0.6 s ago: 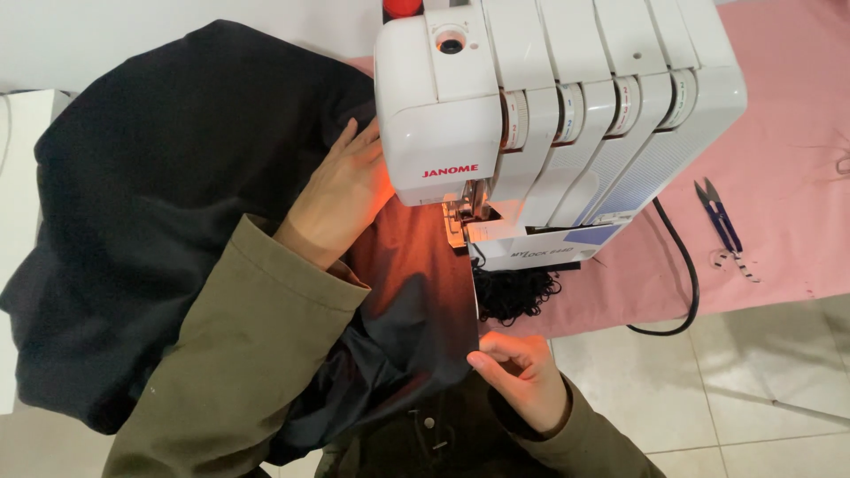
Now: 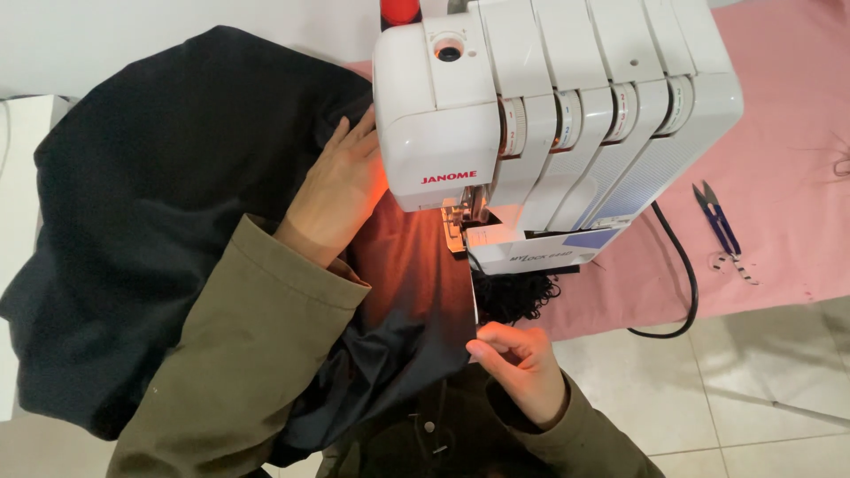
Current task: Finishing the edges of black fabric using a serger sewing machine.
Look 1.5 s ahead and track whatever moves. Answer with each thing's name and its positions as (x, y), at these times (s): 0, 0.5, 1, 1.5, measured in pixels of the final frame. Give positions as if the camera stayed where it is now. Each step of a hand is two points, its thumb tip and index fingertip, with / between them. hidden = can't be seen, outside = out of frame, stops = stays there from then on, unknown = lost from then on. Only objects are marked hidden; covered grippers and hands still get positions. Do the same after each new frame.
black fabric: (232, 215) (230, 214) (254, 235) (198, 243)
left hand: (401, 165)/(415, 128) (395, 160)/(401, 115) (284, 277)/(209, 179) outside
right hand: (473, 346)/(484, 358) (473, 338)/(471, 350) (410, 380)/(394, 362) outside/(334, 464)

